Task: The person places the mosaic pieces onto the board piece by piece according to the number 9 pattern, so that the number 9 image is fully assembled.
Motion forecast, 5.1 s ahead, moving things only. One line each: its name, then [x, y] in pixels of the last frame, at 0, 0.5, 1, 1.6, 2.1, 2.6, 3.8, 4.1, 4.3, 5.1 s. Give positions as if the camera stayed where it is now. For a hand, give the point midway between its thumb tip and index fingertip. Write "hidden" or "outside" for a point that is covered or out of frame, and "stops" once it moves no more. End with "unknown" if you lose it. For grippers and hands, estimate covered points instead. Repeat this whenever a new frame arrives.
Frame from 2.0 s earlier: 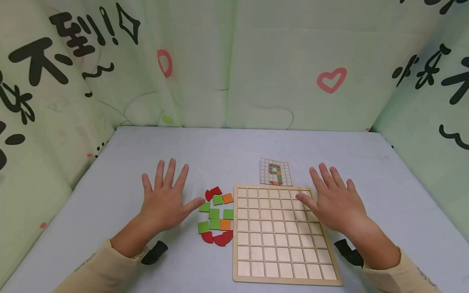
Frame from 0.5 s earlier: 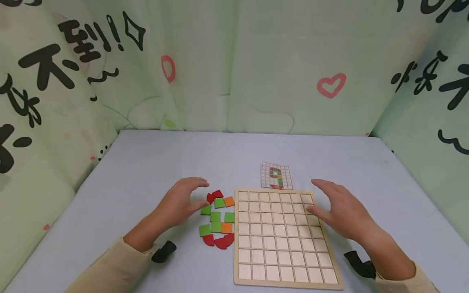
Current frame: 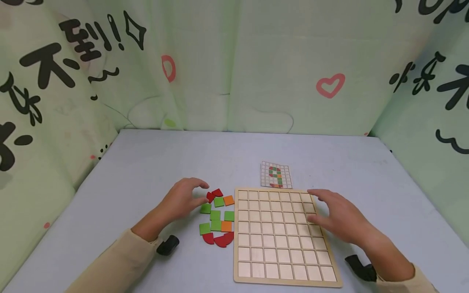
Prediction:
red quarter-circle tile: [210, 197] [210, 197] [210, 197] [211, 196] [210, 196] [209, 195] [208, 194] [207, 193] [207, 192] [222, 194]
left hand: [215, 193] [216, 194] [217, 195] [219, 196] [219, 195] [218, 194] [217, 194] [215, 193] [216, 193] [231, 195]
right hand: [312, 202] [308, 212] [306, 218] stops

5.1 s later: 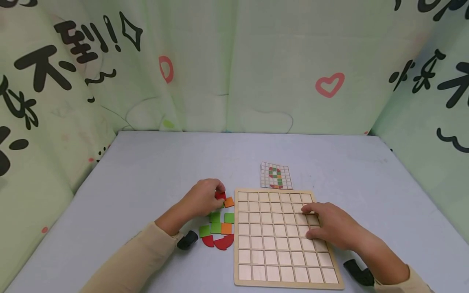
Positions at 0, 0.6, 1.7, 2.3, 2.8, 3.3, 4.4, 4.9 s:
red quarter-circle tile: [221, 196] [232, 198] [251, 204] [259, 207] [262, 207] [264, 207] stops
left hand: [231, 197] [241, 199] [259, 203] [266, 206] [268, 207] [271, 206] stops

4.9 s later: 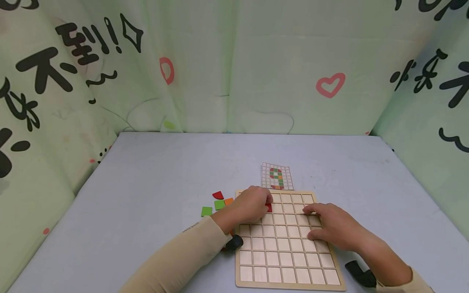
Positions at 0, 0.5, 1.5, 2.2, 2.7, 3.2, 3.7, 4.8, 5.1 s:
left hand: [274, 204] [273, 204] [253, 196] [231, 191] [227, 193] [227, 199] [227, 203] stops

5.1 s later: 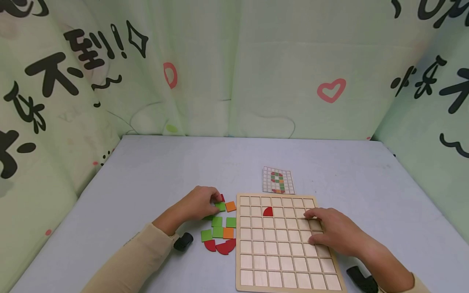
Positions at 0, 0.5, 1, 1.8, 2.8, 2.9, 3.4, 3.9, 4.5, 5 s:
green square tile: [220, 207] [223, 205] [232, 204] [247, 206] [266, 209] [267, 209] [272, 209] [276, 209] stops
left hand: [226, 206] [229, 204] [238, 203] [253, 204] [271, 207] [272, 208] [277, 208] [280, 208] stops

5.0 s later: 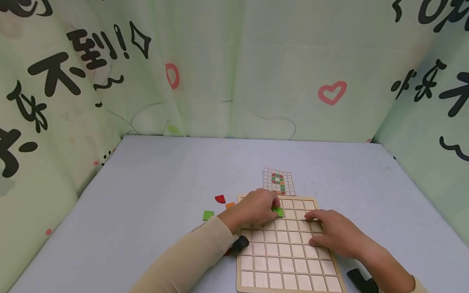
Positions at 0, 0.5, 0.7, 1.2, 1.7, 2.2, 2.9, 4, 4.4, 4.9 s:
left hand: [282, 210] [282, 210] [282, 210] [283, 210] [284, 211] [285, 211] [285, 212] [277, 203] [270, 203] [261, 203]

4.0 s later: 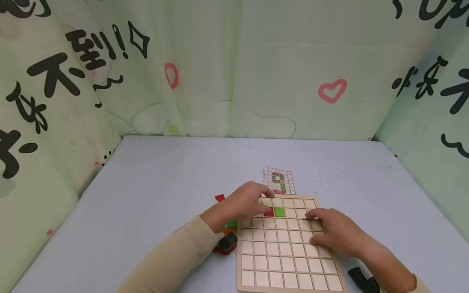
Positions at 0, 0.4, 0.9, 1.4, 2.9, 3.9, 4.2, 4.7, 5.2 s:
left hand: [277, 202] [270, 202] [261, 202] [254, 201] [237, 197] [232, 197] [231, 198] stops

